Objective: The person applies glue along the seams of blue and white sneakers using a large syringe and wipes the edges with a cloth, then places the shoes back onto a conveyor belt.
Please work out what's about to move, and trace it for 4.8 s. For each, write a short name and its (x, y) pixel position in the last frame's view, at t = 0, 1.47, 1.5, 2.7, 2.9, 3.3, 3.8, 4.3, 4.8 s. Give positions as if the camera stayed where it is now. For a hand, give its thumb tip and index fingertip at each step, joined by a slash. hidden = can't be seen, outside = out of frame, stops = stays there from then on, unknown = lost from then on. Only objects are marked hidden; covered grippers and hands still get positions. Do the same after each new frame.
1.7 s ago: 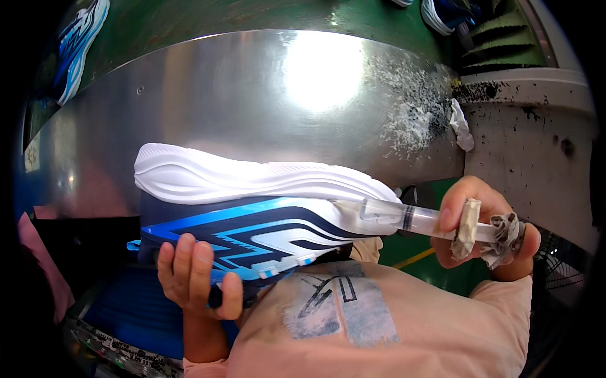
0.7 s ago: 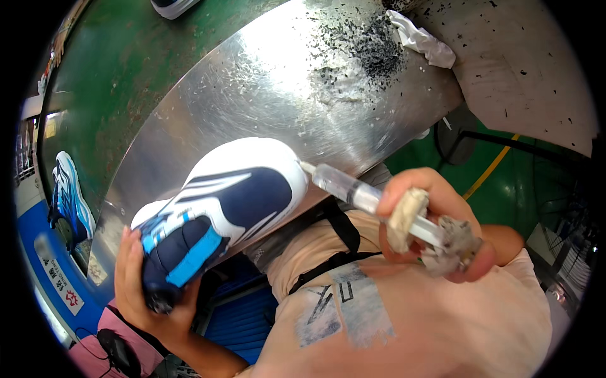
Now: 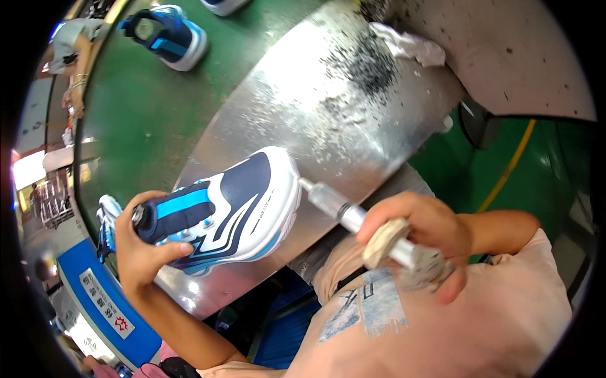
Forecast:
large glue syringe with taped grips: (367, 227) (409, 76) (408, 76) (420, 77) (383, 87) (210, 260) (191, 268) (262, 253) (317, 259)
blue and white sneaker: (223, 213) (160, 85) stops
blue and white sneaker: (108, 225) (161, 183) (165, 184) (264, 268) (278, 273) (314, 249) (287, 245) (259, 272) (235, 278)
left hand: (189, 250)/(163, 197) (165, 187)/(157, 197) (168, 188)/(160, 199) (337, 249)/(328, 239) (366, 257)/(368, 248) (443, 242)/(442, 225) (410, 258)/(405, 240) (363, 276)/(363, 262) (280, 295)/(270, 288)
right hand: (450, 309)/(367, 209) (439, 103)/(435, 61) (440, 100)/(435, 58) (434, 76)/(413, 65) (479, 6)/(371, 74) (58, 185)/(178, 268) (60, 253)/(167, 257) (159, 365)/(249, 248) (387, 284)/(321, 240)

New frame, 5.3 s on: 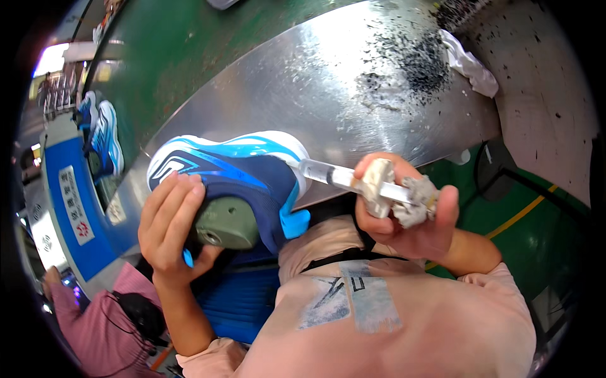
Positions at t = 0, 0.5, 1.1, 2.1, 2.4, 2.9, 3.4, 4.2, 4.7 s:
large glue syringe with taped grips: (360, 182) (337, 150) (331, 211) (339, 243) (422, 241) (423, 219) (373, 206) (411, 138) (428, 137)
blue and white sneaker: (232, 184) (239, 169) (263, 174) (343, 220) (305, 228) (253, 219) (236, 177) (216, 27) outside
blue and white sneaker: (105, 140) (105, 140) (105, 140) (105, 140) (105, 140) (105, 140) (105, 140) (105, 140) (130, 129)
left hand: (227, 227)/(200, 184) (213, 162)/(191, 113) (231, 108)/(219, 104) (342, 274)/(327, 290) (284, 276)/(267, 283) (237, 262)/(195, 260) (197, 223)/(163, 170) (212, 21)/(182, 10) (137, 116)/(124, 131)
right hand: (467, 185)/(348, 170) (434, 178)/(323, 139) (437, 237)/(340, 175) unknown

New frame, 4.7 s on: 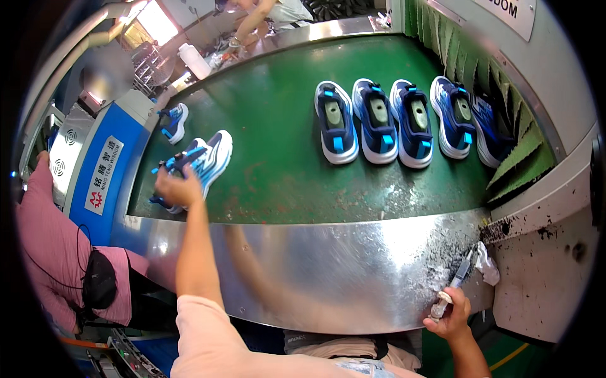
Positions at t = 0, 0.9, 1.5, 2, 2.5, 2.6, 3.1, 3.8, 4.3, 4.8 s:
large glue syringe with taped grips: (452, 288) (477, 249) (513, 222) (502, 244) (498, 231) (494, 230) (487, 209) (490, 207) (497, 244) (321, 256)
blue and white sneaker: (204, 168) (275, 274) (403, 244) (306, 286) (344, 254) (341, 250) (341, 245) (342, 251) (343, 291) (395, 289)
left hand: (207, 157)/(184, 158) (340, 261)/(285, 246) (364, 252)/(371, 208) (360, 263)/(354, 233) (374, 248)/(369, 218) (372, 246)/(367, 217) (370, 227)/(366, 199) (374, 219)/(369, 195) (359, 332)/(369, 320) (417, 358)/(423, 343)
right hand: (421, 323)/(448, 289) (496, 268)/(501, 241) (530, 216)/(513, 222) (510, 225)/(493, 228) (507, 220)/(491, 222) (503, 218)/(487, 221) (495, 194)/(477, 196) (504, 194)/(486, 193) (540, 230)/(491, 227) (350, 152)/(297, 245)

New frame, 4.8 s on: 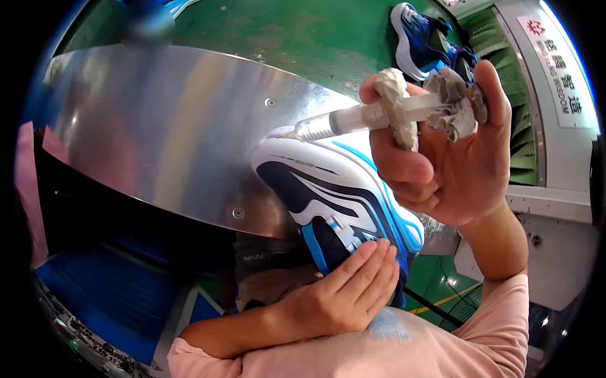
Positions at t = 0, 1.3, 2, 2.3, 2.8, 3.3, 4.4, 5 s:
large glue syringe with taped grips: (379, 115) (383, 234) (388, 239) (348, 194) (343, 196) (332, 248) (460, 270) (411, 265)
blue and white sneaker: (339, 203) (267, 190) (279, 178) (298, 133) (300, 157) (327, 192) (321, 257) (254, 205)
left hand: (379, 283)/(385, 266) (284, 258)/(296, 248) (233, 225)/(241, 150) (204, 141)/(272, 93) (250, 107)/(251, 58) (326, 105)/(300, 71) (311, 303)/(323, 317) (211, 237)/(183, 221)
right hand: (479, 51)/(353, 89) (492, 266)/(362, 223) (458, 252)/(359, 225) (408, 224)/(322, 181) (403, 256)/(322, 178) (381, 308)/(330, 223) (534, 256)/(434, 258) (489, 286)/(412, 260)

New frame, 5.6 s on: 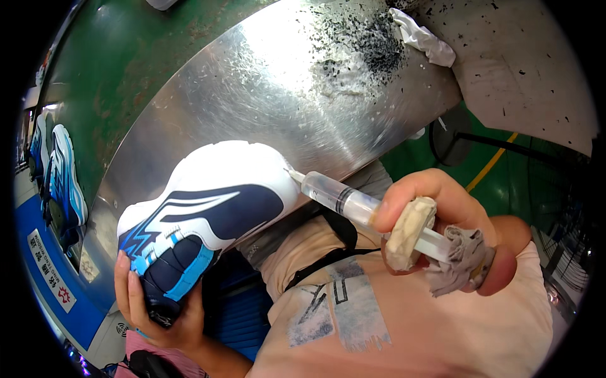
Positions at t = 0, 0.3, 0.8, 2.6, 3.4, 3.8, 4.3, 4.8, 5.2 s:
large glue syringe with taped grips: (383, 217) (334, 199) (322, 239) (380, 62) (479, 55) (250, 79) (246, 96) (391, 75) (427, 136)
blue and white sneaker: (206, 219) (189, 198) (170, 188) outside stops
blue and white sneaker: (66, 180) (66, 180) (66, 180) (178, 127) (304, 161) (330, 141) (349, 131) (317, 155) (301, 181)
left hand: (189, 270)/(128, 269) (160, 249)/(106, 206) (139, 225)/(104, 168) (232, 169)/(181, 154) (369, 184)/(376, 166) (437, 181)/(438, 161) (461, 173)/(456, 152) (425, 198)/(427, 178) (364, 223)/(367, 208)
right hand: (540, 256)/(356, 188) (495, 280)/(328, 169) (392, 344)/(316, 241) (381, 83)/(373, 55) (506, 53)/(468, 45) unknown

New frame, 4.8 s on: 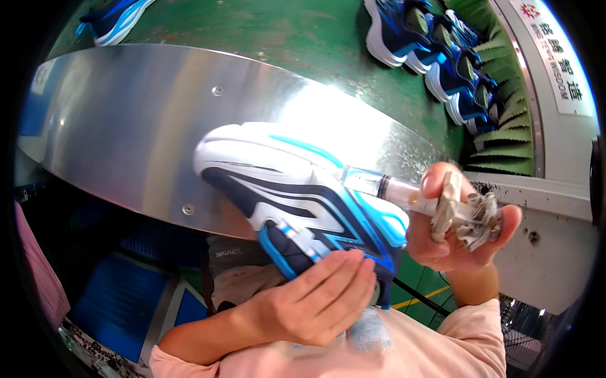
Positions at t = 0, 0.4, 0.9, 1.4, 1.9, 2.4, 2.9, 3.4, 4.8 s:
large glue syringe with taped grips: (421, 200) (399, 248) (390, 252) (369, 215) (373, 195) (376, 200) (358, 110) (440, 168) (495, 206)
blue and white sneaker: (303, 203) (279, 208) (261, 209) (262, 148) (291, 161) (334, 162) (334, 153) (388, 178) (464, 190)
left hand: (353, 290)/(364, 277) (294, 280)/(306, 270) (256, 280)/(240, 240) (221, 183)/(266, 106) (287, 128)/(301, 66) (365, 104)/(340, 92) (322, 169)/(343, 160) (390, 203)/(403, 199) (475, 211)/(489, 178)
right hand: (545, 205)/(415, 188) (493, 267)/(381, 240) (466, 264)/(373, 247) (425, 238)/(339, 204) (420, 235)/(346, 179) (420, 231)/(357, 186) (388, 90)/(358, 101) (470, 159)/(426, 164) (509, 217)/(483, 202)

